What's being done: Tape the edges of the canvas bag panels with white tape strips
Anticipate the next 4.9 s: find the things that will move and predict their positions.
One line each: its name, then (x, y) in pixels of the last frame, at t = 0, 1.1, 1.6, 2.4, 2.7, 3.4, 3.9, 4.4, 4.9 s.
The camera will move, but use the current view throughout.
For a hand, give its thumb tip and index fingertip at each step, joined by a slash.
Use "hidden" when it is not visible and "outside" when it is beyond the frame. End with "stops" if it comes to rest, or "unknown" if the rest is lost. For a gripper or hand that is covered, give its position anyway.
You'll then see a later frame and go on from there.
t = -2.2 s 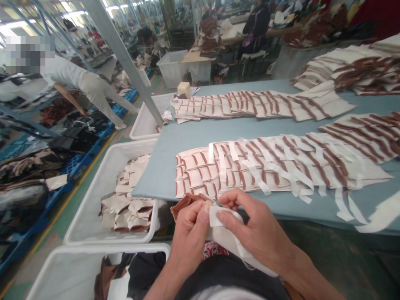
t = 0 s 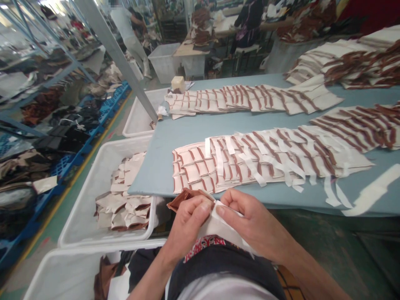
cream canvas bag panel with brown lining: (209, 223) (203, 212) (195, 209) (181, 205) (192, 198) (204, 189) (214, 194) (201, 213) (196, 230)
white tape strip: (228, 218) (231, 226) (222, 224) (206, 220) (219, 214) (214, 205) (209, 206) (214, 230) (215, 256)
left hand: (209, 199)/(209, 221) (210, 208)/(213, 215) unknown

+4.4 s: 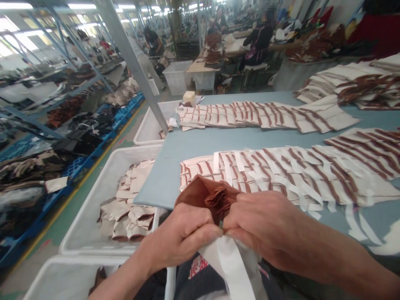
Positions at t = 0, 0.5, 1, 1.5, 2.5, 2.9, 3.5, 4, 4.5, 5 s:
cream canvas bag panel with brown lining: (219, 246) (213, 266) (232, 267) (226, 248) (245, 262) (242, 263) (242, 264) (240, 269) (245, 264) (249, 262)
white tape strip: (234, 268) outside outside (208, 277) (221, 273) (223, 273) (225, 277) (200, 280) hidden hidden
left hand: (218, 226)/(202, 245) (212, 251)/(206, 267) (231, 285)/(204, 298) (197, 219)/(178, 236) (228, 223)/(232, 234) (228, 221)/(229, 238) (237, 215)/(232, 236) (249, 226)/(231, 241) (243, 236)/(234, 246) (241, 227)/(234, 240)
right hand: (228, 229)/(239, 245) (237, 244)/(240, 270) (240, 266)/(248, 264) (251, 214)/(250, 223) (247, 225)/(249, 228) (245, 229)/(245, 229) (246, 218)/(246, 227) (241, 222)/(250, 229) (247, 223)/(247, 231) (251, 218)/(255, 232)

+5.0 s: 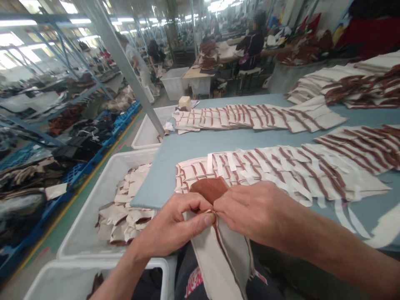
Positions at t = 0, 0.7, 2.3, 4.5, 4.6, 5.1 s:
cream canvas bag panel with brown lining: (219, 246) (213, 240) (186, 223) hidden hidden hidden
left hand: (214, 216)/(209, 229) (205, 197)/(197, 216) (182, 201)/(185, 216) unknown
right hand: (223, 208)/(229, 221) (211, 190)/(211, 195) (189, 203)/(188, 208) (212, 162)/(215, 164) (211, 160)/(215, 160) (207, 161)/(210, 160)

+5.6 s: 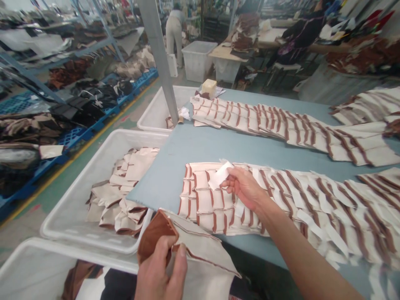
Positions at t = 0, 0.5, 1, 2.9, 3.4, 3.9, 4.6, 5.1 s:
cream canvas bag panel with brown lining: (191, 254) (234, 299) outside hidden hidden outside outside outside
white tape strip: (220, 175) (234, 229) (259, 274) outside outside outside outside outside
left hand: (179, 246)/(181, 251) (224, 246)/(228, 254) outside unknown
right hand: (222, 169)/(227, 173) (243, 217)/(235, 217) (280, 273)/(265, 270) outside/(289, 290) outside/(282, 283) (304, 299)/outside outside outside

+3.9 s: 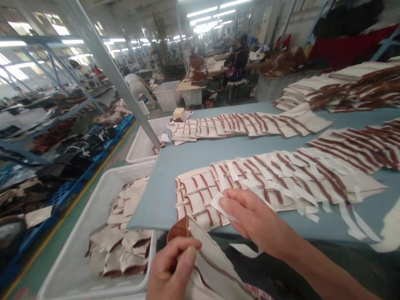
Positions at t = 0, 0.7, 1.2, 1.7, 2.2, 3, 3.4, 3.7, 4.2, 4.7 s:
cream canvas bag panel with brown lining: (209, 262) (221, 281) (216, 281) (208, 280) (202, 263) (211, 280) (207, 275) (208, 274) (203, 270) (206, 262)
white tape strip: (228, 215) (224, 246) (230, 246) (226, 261) (228, 259) (242, 275) (228, 256) (229, 253) (223, 247) (223, 241)
left hand: (193, 248)/(199, 251) (209, 231)/(205, 255) (190, 232)/(202, 241) (204, 266)/(197, 285) (198, 260)/(197, 287) (217, 258)/(219, 269) (211, 247)/(218, 259) (206, 243)/(209, 267) (202, 239)/(208, 261) (203, 233)/(207, 254)
right hand: (214, 200)/(234, 217) (215, 232)/(238, 254) (216, 229)/(230, 247) (218, 248)/(226, 268) (222, 248)/(226, 263) (225, 240)/(228, 263) (221, 249)/(232, 273) (218, 245)/(229, 265) (214, 241)/(225, 259) (212, 236)/(226, 253)

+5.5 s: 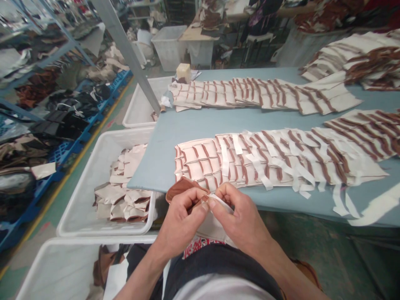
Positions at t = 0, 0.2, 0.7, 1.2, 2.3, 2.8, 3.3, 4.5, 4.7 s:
cream canvas bag panel with brown lining: (208, 223) (208, 219) (206, 216) (200, 209) (209, 214) (211, 209) (201, 206) (198, 219) (198, 223)
white tape strip: (220, 205) (220, 207) (224, 224) (232, 219) (215, 228) (216, 222) (217, 226) (209, 234) (211, 238)
left hand: (212, 202)/(210, 211) (209, 205)/(212, 211) (203, 202)/(209, 209) (208, 195)/(219, 202) (197, 199)/(214, 196) (197, 200)/(210, 191) (212, 194)/(196, 207) (196, 181)/(189, 213) (209, 189)/(183, 216)
right hand: (210, 198)/(219, 207) (210, 200)/(218, 209) (209, 196)/(215, 207) (229, 177)/(228, 178) (206, 199)/(218, 198) (213, 195)/(221, 197) (220, 194)/(219, 204) (207, 198)/(209, 208) (211, 201)/(216, 212)

